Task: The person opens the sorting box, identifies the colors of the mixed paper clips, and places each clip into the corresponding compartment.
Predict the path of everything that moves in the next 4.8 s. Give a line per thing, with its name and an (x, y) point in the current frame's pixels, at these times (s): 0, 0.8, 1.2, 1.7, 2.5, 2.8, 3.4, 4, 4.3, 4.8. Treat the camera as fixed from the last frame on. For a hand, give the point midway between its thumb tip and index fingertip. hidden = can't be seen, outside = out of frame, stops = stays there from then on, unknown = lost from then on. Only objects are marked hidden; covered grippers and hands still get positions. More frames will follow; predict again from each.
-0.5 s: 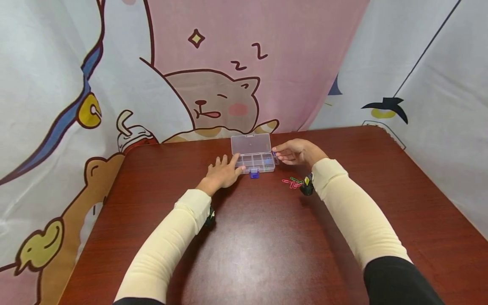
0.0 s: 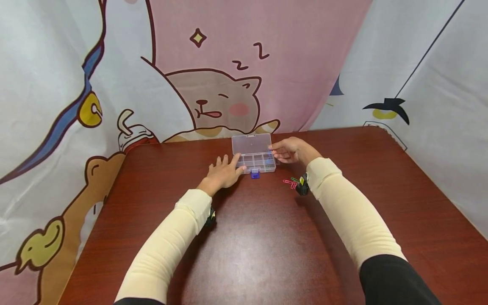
red paper clip: (287, 181) (287, 181) (287, 181) (287, 181) (287, 181) (287, 181) (285, 181) (284, 180) (280, 173) (267, 159)
right hand: (275, 149) (278, 151) (284, 151) (291, 163) (294, 179) (292, 181) (293, 181) (289, 179) (283, 171) (272, 159)

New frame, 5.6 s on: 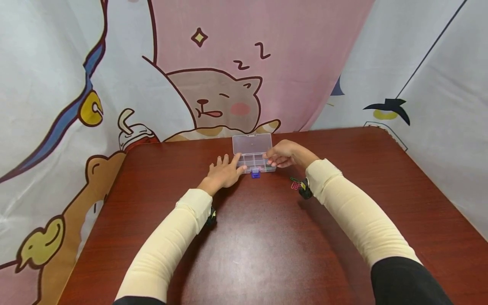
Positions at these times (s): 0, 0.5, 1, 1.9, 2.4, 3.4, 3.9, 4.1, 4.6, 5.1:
green paper clip: (294, 180) (294, 180) (294, 180) hidden hidden (282, 171) (271, 162) (271, 161) (271, 164) (269, 166)
right hand: (270, 158) (271, 159) (282, 162) (298, 179) (297, 180) (286, 169) (277, 158) (276, 157) (276, 158) (281, 162)

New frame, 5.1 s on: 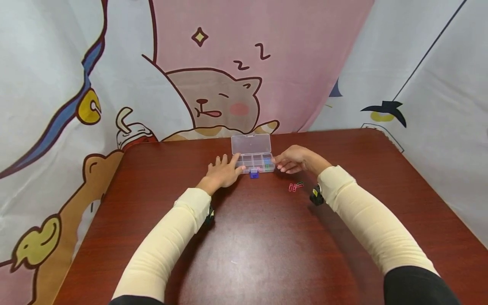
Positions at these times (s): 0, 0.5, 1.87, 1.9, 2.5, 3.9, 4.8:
red paper clip: (291, 188) (291, 188) (291, 188) (291, 188) (288, 185) (266, 158) (264, 158)
right hand: (280, 163) (288, 171) (297, 185) (297, 185) (293, 181) (271, 156) (271, 156)

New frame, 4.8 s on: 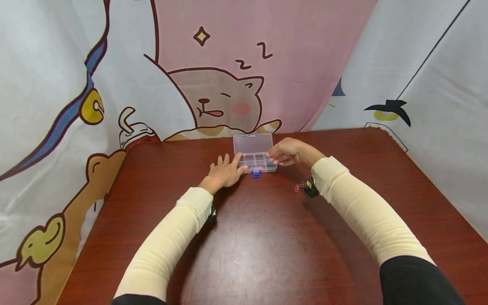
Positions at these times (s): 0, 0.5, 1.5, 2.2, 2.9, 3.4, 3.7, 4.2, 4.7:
green paper clip: (302, 182) (302, 182) (302, 182) (298, 181) (298, 180) (296, 180) (287, 168) (274, 161) (273, 162)
right hand: (273, 156) (282, 157) (309, 178) (307, 180) (306, 180) (303, 179) (294, 169) (280, 159) (280, 159)

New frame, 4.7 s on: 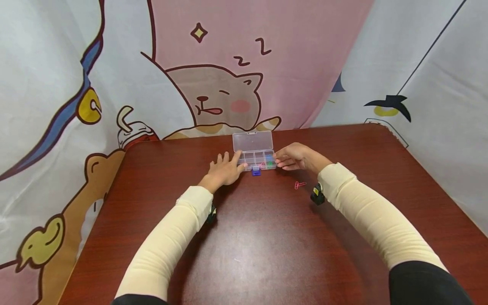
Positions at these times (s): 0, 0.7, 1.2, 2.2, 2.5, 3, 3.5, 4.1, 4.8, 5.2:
red paper clip: (301, 184) (301, 184) (301, 184) (301, 183) (299, 182) (297, 181) (292, 174) (290, 171) (270, 158) (265, 156)
right hand: (279, 156) (283, 158) (293, 164) (309, 182) (308, 182) (306, 182) (299, 174) (296, 172) (275, 160) (271, 157)

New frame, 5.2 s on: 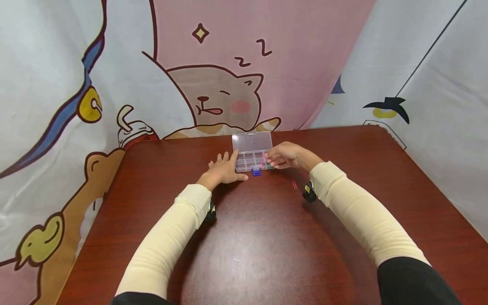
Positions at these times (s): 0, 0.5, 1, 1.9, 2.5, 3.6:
right hand: (270, 157) (271, 158) (270, 160) (292, 167) (304, 182) unknown

